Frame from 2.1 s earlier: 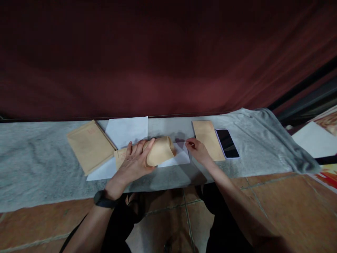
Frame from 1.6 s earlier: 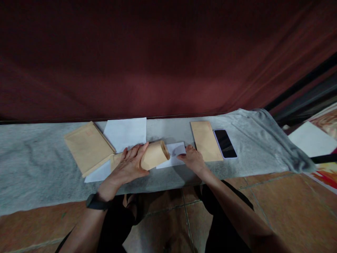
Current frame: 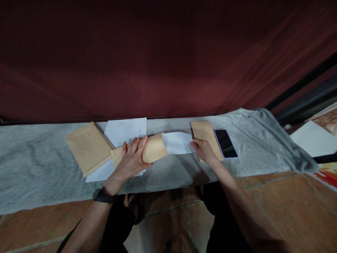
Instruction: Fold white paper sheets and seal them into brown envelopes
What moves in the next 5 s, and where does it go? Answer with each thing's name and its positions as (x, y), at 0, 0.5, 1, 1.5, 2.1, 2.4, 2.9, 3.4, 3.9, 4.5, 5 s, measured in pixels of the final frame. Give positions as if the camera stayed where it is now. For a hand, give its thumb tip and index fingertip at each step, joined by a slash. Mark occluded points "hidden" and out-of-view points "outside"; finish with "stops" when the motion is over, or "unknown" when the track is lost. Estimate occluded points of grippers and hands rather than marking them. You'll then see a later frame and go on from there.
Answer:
brown envelope: (142, 151) (150, 153) (159, 153) (159, 152) (172, 134) (170, 139) (170, 142) (168, 144) stops
left hand: (150, 163)/(146, 138) (157, 165)/(156, 139) (164, 167)/(164, 141) (165, 165)/(165, 141) (171, 152)/(166, 143) (169, 158)/(163, 146) (165, 162)/(165, 149) (186, 180)/(184, 163) (186, 185)/(185, 165) (185, 188)/(184, 169) (184, 188)/(184, 170)
right hand: (191, 143)/(192, 149) (183, 145)/(182, 149) unknown

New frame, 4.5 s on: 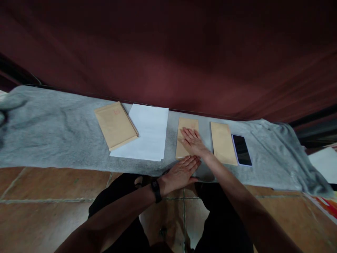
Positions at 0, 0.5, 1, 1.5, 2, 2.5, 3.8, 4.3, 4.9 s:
left hand: (199, 181)/(201, 164) (198, 181)/(200, 165) (197, 180)/(201, 164) (190, 154)/(194, 146) (193, 141)/(194, 133) (195, 135)/(196, 126) (185, 160)/(190, 151) (184, 154)/(189, 149) (178, 154)/(184, 144)
right hand: (182, 141)/(181, 131) (185, 143)/(182, 134) (186, 135)/(188, 126) (188, 153)/(187, 142) (187, 170)/(182, 155) (192, 167)/(184, 161) (192, 161)/(188, 157) (193, 158)/(187, 155) (189, 173)/(193, 156)

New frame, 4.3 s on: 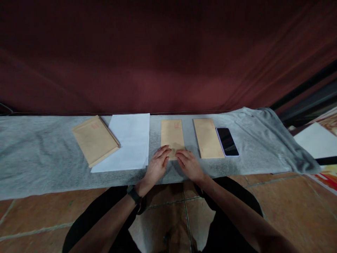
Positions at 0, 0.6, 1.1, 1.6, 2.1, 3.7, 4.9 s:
left hand: (168, 158)/(173, 151) (162, 158)/(167, 147) (180, 173)/(177, 156) (173, 170)/(167, 154) (175, 159)/(177, 147) (168, 152)/(161, 142) (179, 154)/(175, 147)
right hand: (177, 160)/(172, 157) (175, 176)/(177, 158) (180, 173)/(179, 158) (178, 172)/(182, 156) (171, 177)/(173, 162) (173, 168)/(172, 156) (181, 154)/(179, 154)

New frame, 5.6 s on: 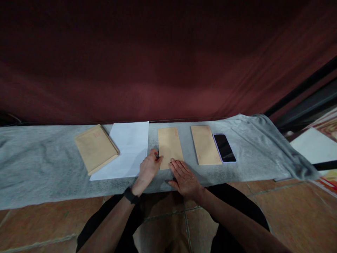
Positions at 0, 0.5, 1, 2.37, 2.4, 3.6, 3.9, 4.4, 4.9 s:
left hand: (162, 157)/(159, 154) (177, 144)/(177, 135) (179, 144)/(180, 135) (187, 190)/(186, 171) (188, 191)/(186, 171) (184, 194)/(186, 172) (182, 193)/(184, 176) (171, 190)/(177, 175) (165, 167)/(165, 156)
right hand: (170, 182)/(170, 165) (167, 184)/(166, 167) (171, 170)/(166, 171) (168, 164)/(162, 159) (168, 164)/(162, 159) (167, 154)/(166, 144) (171, 161)/(168, 150) (180, 167)/(179, 157) (184, 161)/(183, 159)

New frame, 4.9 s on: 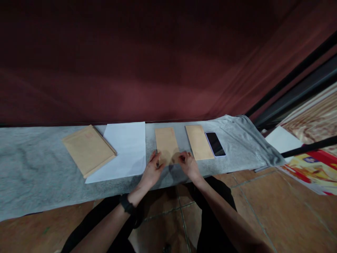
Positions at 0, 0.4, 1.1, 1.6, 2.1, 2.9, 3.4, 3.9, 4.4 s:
brown envelope: (167, 145) (168, 146) (171, 145) (173, 141) (171, 143) (170, 146) stops
left hand: (164, 163)/(162, 154) (163, 156)/(162, 148) (170, 154)/(166, 144) (169, 153)/(167, 146) (162, 152)/(162, 141) (187, 181)/(184, 163) (188, 181)/(186, 163) (187, 182)/(185, 163) (187, 186)/(186, 167)
right hand: (181, 158)/(179, 156) (193, 151)/(194, 148) (194, 151)/(193, 147) (184, 152)/(185, 155) (181, 159)/(180, 156) (178, 158)/(174, 152) (167, 148)/(165, 140) (165, 138)/(167, 130) (166, 158)/(161, 151)

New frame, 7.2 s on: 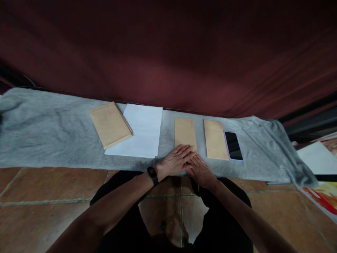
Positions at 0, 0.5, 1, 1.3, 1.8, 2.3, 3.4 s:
brown envelope: (185, 136) (185, 136) (186, 137) (186, 137) (186, 136) (187, 135) (191, 131)
left hand: (192, 167)/(196, 153) (194, 152)/(195, 143) (193, 137)/(194, 128) (194, 129)/(193, 121) (194, 138)/(195, 129) (193, 152)/(195, 143) unknown
right hand: (186, 169)/(184, 158) (185, 171)/(185, 158) (183, 173)/(185, 155) (184, 172)/(185, 155) (191, 161)/(185, 156) (197, 154)/(193, 155) (204, 147)/(198, 143)

